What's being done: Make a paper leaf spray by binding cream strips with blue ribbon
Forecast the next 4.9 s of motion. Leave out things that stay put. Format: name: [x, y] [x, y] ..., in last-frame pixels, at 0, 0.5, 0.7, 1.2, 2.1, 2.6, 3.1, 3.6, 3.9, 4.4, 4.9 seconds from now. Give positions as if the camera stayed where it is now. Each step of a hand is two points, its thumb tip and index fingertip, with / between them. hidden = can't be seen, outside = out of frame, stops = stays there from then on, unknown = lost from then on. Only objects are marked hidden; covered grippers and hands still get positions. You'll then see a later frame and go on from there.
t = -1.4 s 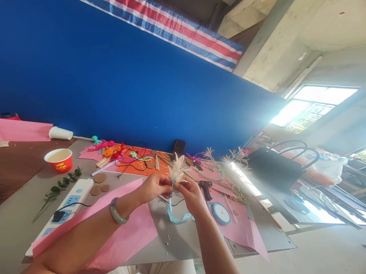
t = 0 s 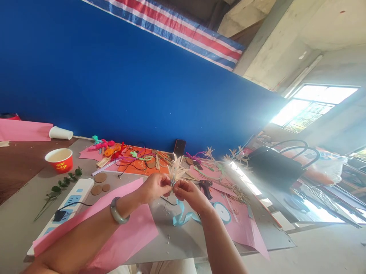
light blue ribbon strand: [180, 218] [178, 220] [177, 219] [178, 220] [174, 220] [173, 220] [185, 222] [179, 227] [178, 221] [172, 215] [175, 220]
right hand: [174, 189]/[176, 192] [174, 185]/[177, 185] [174, 184]/[175, 185] [172, 183]/[175, 186] [175, 181]/[176, 185] [175, 182]/[177, 186] [180, 179]/[179, 184] [173, 191]/[173, 191] [172, 187]/[174, 190] [171, 188]/[176, 192] [173, 195]/[179, 197]

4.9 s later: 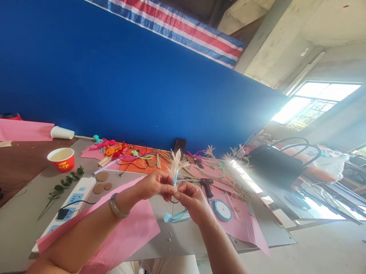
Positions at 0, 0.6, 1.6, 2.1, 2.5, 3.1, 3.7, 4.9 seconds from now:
light blue ribbon strand: [177, 217] [176, 219] [175, 218] [175, 218] [176, 221] [179, 223] [181, 219] [173, 207]
left hand: [178, 190]/[173, 190] [178, 194]/[171, 190] [179, 187]/[176, 187] [179, 184]/[173, 184] [179, 183]/[172, 183] [177, 184]/[173, 183] [173, 181]/[169, 180] [169, 181]/[166, 179]
right hand: [175, 193]/[180, 195] [174, 195]/[179, 199] [175, 190]/[180, 192] [174, 188]/[178, 191] [174, 187]/[177, 190] [174, 187]/[178, 189] [174, 193]/[177, 196] [172, 188]/[170, 189]

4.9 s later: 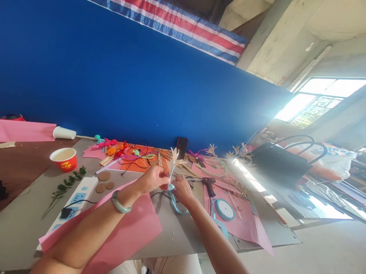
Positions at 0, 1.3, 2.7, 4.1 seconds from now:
cream paper leaf spray: [173, 161] [177, 164] stops
light blue ribbon strand: [176, 206] [177, 210] [178, 217] [186, 224]
small cream paper sprig: hidden [183, 180] [181, 173] hidden
left hand: [171, 181]/[168, 179] [179, 184]/[172, 183] [182, 185]/[175, 187] [171, 189]/[172, 186]
right hand: [174, 188]/[172, 188] [178, 185]/[182, 192] [179, 184]/[183, 183] [174, 190]/[178, 191]

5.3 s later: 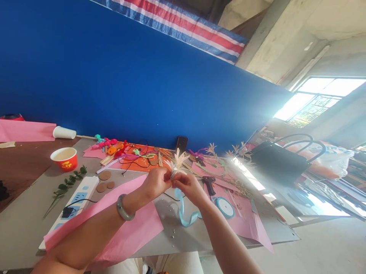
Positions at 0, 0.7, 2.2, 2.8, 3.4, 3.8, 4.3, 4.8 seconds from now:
cream paper leaf spray: [177, 163] [177, 164] [169, 164] [180, 161] [180, 161] [178, 157] [178, 158] [165, 157]
light blue ribbon strand: [183, 216] [187, 224] [185, 213] [183, 214] [183, 212] [180, 208] [181, 209] [180, 206]
left hand: [170, 181]/[170, 181] [172, 182]/[173, 182] [178, 177]/[177, 179] [175, 184]/[174, 186] [178, 179]/[174, 177] [179, 175]/[168, 175] [178, 176]/[171, 174] [177, 172]/[174, 174]
right hand: [172, 181]/[174, 184] [174, 185]/[176, 188] [182, 180]/[180, 183] [175, 186]/[177, 190] [177, 182]/[176, 185] [176, 179]/[174, 181] stops

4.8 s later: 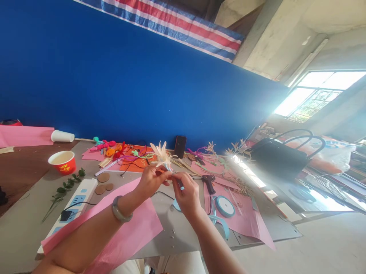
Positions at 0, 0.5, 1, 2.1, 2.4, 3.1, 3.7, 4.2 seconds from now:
cream paper leaf spray: [162, 157] [162, 157] [159, 155] [169, 159] [171, 160] [169, 156] [174, 156] [173, 156]
light blue ribbon strand: [177, 205] [215, 223] [214, 222] [180, 206] [180, 207] [179, 206] [179, 205] [183, 208]
left hand: [174, 172]/[172, 174] [170, 171]/[168, 175] [168, 169]/[164, 173] [173, 177]/[169, 178] [172, 177]/[168, 178] [175, 175]/[168, 177] [175, 178]/[175, 177] [176, 177]/[170, 176]
right hand: [175, 178]/[172, 181] [171, 177]/[167, 176] [170, 175]/[165, 176] [170, 180]/[174, 183] [170, 181]/[173, 183] [170, 180]/[171, 181] [173, 180]/[176, 183] [172, 180]/[174, 183]

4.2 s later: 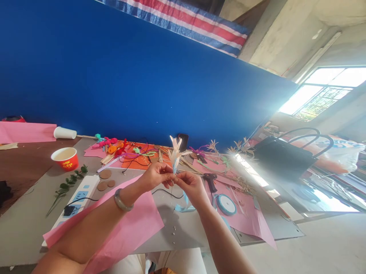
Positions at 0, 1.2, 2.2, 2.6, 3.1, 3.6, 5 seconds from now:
cream paper leaf spray: [175, 154] [180, 153] [175, 153] [177, 153] [179, 154] [182, 155] [179, 160]
light blue ribbon strand: [185, 205] [181, 210] [183, 211] [184, 212] [180, 212] [181, 210] [192, 217]
left hand: [178, 175]/[172, 174] [177, 180]/[180, 177] [179, 176]/[173, 176] [179, 178]/[174, 177] [177, 180]/[176, 182] [178, 176]/[175, 178] [179, 183]/[174, 185]
right hand: [173, 178]/[175, 181] [177, 181]/[180, 182] [173, 181]/[176, 182] [175, 182]/[177, 183] [175, 186]/[179, 186] [173, 181]/[180, 182] [177, 185]/[182, 188]

